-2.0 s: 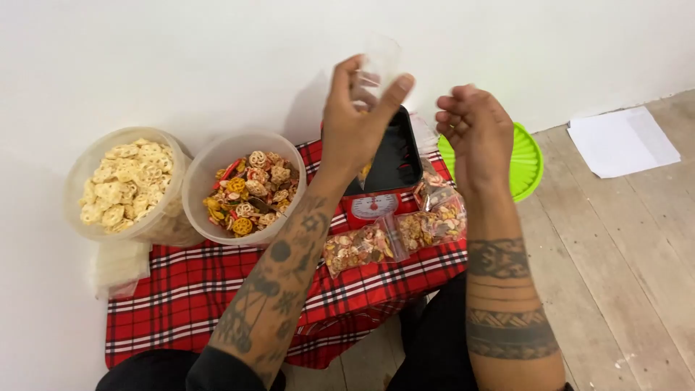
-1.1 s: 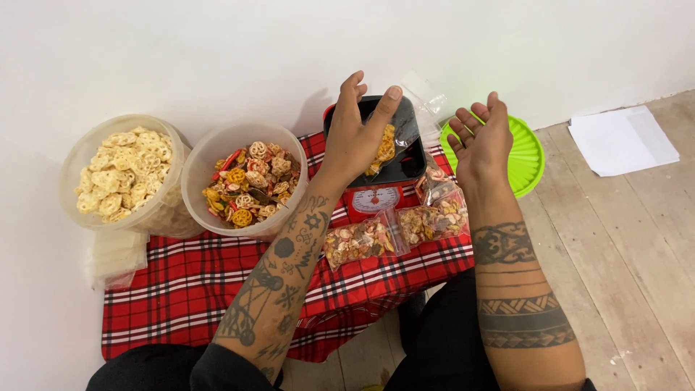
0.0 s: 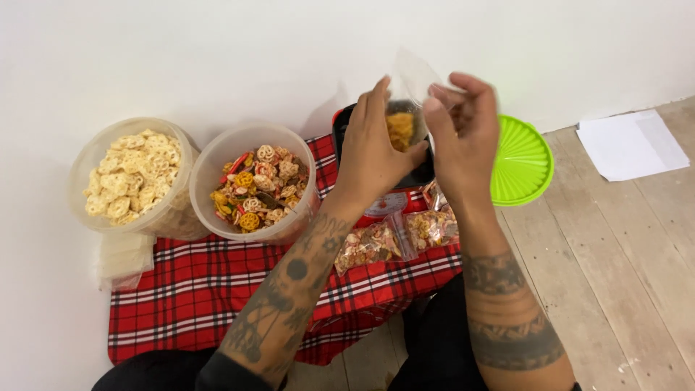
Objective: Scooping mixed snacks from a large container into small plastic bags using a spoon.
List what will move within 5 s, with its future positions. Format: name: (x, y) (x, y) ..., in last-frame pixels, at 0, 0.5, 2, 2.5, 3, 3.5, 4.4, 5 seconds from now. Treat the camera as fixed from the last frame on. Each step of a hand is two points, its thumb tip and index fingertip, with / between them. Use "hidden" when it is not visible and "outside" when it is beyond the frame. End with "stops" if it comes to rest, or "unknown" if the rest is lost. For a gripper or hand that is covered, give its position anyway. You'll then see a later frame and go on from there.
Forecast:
clear zip bag of yellow snacks: (406, 111) (229, 229) (176, 241) (176, 241) (175, 248) (177, 247) (218, 245) (230, 249)
metal spoon: (271, 203) hidden (242, 179) (254, 197) (249, 205) (253, 210) (290, 174) (242, 225)
left hand: (424, 148)/(385, 78) (241, 252)/(225, 170) (194, 244)/(179, 225) (175, 229)/(167, 210) (176, 239)/(166, 220) (180, 239)/(168, 218) (231, 254)/(190, 226) (247, 258)/(203, 228)
right hand: (429, 102)/(455, 75) (311, 226)/(308, 213) (261, 192)/(250, 183) (272, 189)/(264, 189) (260, 209)/(254, 207) (270, 202)/(261, 204) (310, 158)/(301, 163) (257, 220)/(252, 217)

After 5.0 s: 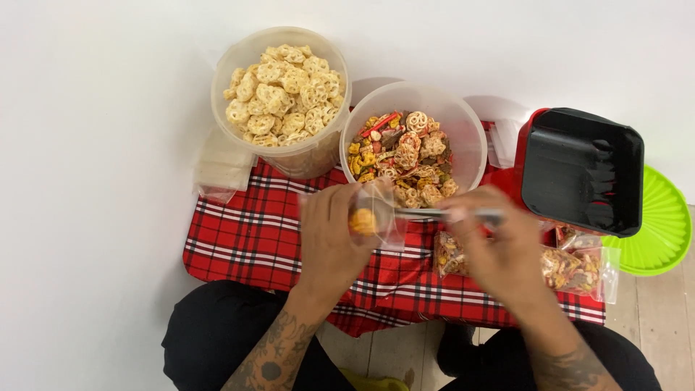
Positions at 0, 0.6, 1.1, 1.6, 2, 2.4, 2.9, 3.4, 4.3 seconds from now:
clear zip bag of yellow snacks: (369, 219) (376, 259) (374, 260) (370, 259) (372, 255) (372, 258) stops
metal spoon: (432, 214) (445, 232) (447, 226) (448, 220) (451, 214) (432, 226) (440, 223) (443, 222) (441, 231)
left hand: (379, 234)/(357, 189) (387, 260)/(416, 237) (384, 251)/(420, 233) (382, 246)/(414, 226) (389, 250)/(413, 220) (395, 255)/(417, 221) (394, 256)/(416, 222) (394, 254)/(417, 221) (394, 255)/(423, 225)
right hand: (448, 214)/(441, 208) (469, 233)/(460, 230) (475, 225)/(466, 222) (484, 220)/(475, 217) (483, 209)/(475, 208) (450, 222)/(444, 225) (465, 216)/(457, 218) (475, 216)/(462, 218) (460, 230)/(452, 229)

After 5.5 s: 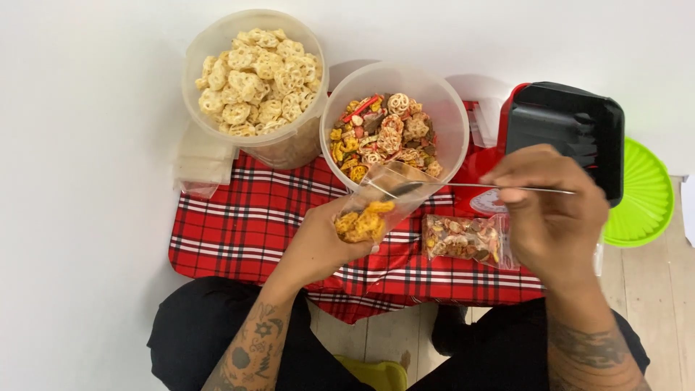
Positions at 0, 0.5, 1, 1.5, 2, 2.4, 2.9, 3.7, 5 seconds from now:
clear zip bag of yellow snacks: (381, 206) (402, 246) (392, 237) (390, 224) (385, 216) (382, 214) (382, 210) (381, 207) (370, 213)
metal spoon: (476, 186) (452, 232) (475, 206) (482, 198) (462, 198) (452, 200) (447, 202) (449, 195) (439, 202)
left hand: (378, 247)/(376, 209) (374, 292)/(385, 255) (372, 284)/(388, 234) (376, 273)/(389, 227) (376, 271)/(384, 230) (377, 263)/(384, 221) (378, 260)/(380, 222) (377, 250)/(376, 207) (368, 242)/(373, 210)
right hand: (504, 185)/(502, 186) (469, 223)/(465, 228) (500, 204)/(501, 202) (511, 196)/(517, 194) (487, 199)/(493, 198) (483, 202)/(486, 200) (470, 205)/(472, 205) (473, 193)/(475, 192) (469, 201)/(473, 197)

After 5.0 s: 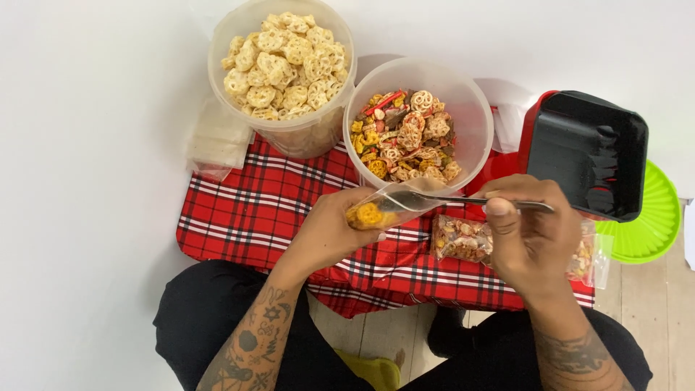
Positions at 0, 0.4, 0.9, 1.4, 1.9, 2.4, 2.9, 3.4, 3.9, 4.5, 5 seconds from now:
clear zip bag of yellow snacks: (389, 206) (389, 206) (389, 206) (390, 208) (386, 220) (385, 267) (339, 227) (303, 189) (319, 176) (330, 181) (313, 184)
metal spoon: (465, 200) (469, 196) (461, 201) (462, 202) (447, 216) (431, 235) (537, 146) (455, 169) (438, 156) (434, 158) (424, 165)
left hand: (384, 235)/(392, 204) (389, 239)/(391, 199) (385, 234)/(390, 197) (393, 239)/(395, 206) (399, 253)/(404, 226) (344, 324)/(435, 263) (361, 247)/(379, 201) (276, 157)/(325, 161) (318, 158)/(328, 130) (344, 168)/(347, 129) (354, 206)/(304, 144)
right hand: (496, 201)/(499, 198) (513, 194)/(510, 194) (496, 202)/(496, 200) (487, 208)/(492, 202) (462, 217)/(452, 212) (462, 227)/(450, 224) (597, 152)/(590, 145) (457, 167)/(452, 165) (445, 161)/(440, 158) (455, 149)/(450, 148) (433, 167)/(431, 162)

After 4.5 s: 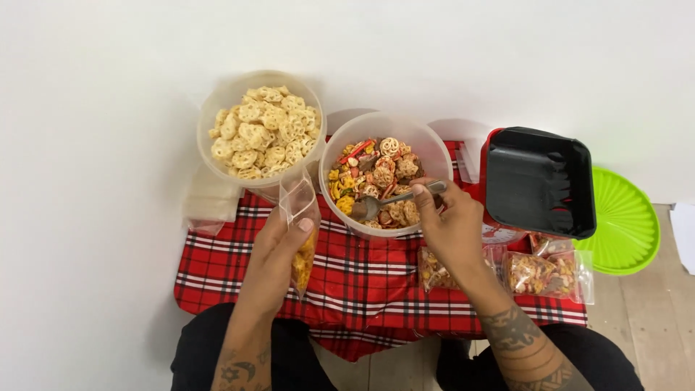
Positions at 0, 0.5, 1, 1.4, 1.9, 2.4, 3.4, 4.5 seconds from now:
clear zip bag of yellow snacks: (301, 230) (289, 233) (304, 231) (328, 235) (357, 250) (356, 278) (360, 287) (352, 276)
metal spoon: (399, 198) (391, 205) (410, 199) (442, 185) (403, 237) (426, 253) (412, 257) (447, 225)
left hand: (310, 219)/(314, 183) (326, 249)/(280, 198) (342, 255)/(297, 196) (353, 258)/(320, 206) (378, 270)/(371, 216) (362, 271)/(394, 253) (368, 270)/(405, 263) (365, 281)/(393, 249)
right hand: (415, 188)/(412, 187) (399, 206)/(397, 202) (436, 188)/(426, 186) (472, 178)/(464, 172) (416, 247)/(408, 236) (447, 257)/(438, 254) (425, 256)/(420, 253) (495, 225)/(481, 226)

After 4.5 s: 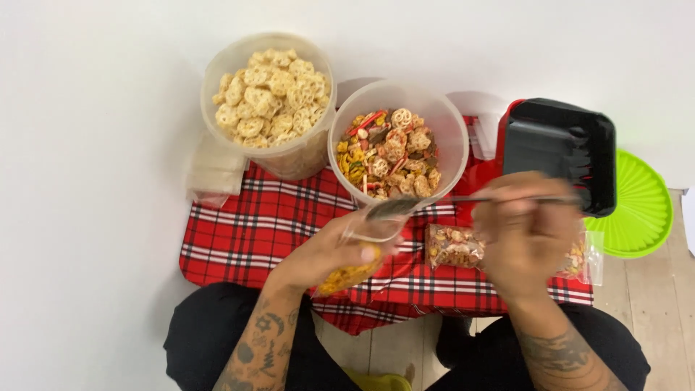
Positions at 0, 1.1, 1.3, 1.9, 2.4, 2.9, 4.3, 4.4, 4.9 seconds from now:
clear zip bag of yellow snacks: (362, 250) (349, 229) (421, 270) outside (629, 90) (626, 151) (626, 151) (626, 151) (611, 152)
metal spoon: (465, 199) (420, 195) stops
left hand: (377, 254)/(405, 223) (369, 221)/(369, 180) (462, 301)/(476, 253) outside/(670, 59) outside/(589, 55) (658, 82)/(551, 66) (663, 111)/(561, 103) stops
right hand: (519, 198)/(503, 200) (464, 246)/(465, 174) (531, 268)/(506, 216) outside/(682, 102) (687, 131)/(617, 94) outside outside/(657, 119) outside/(654, 123) (648, 124)/(615, 124)

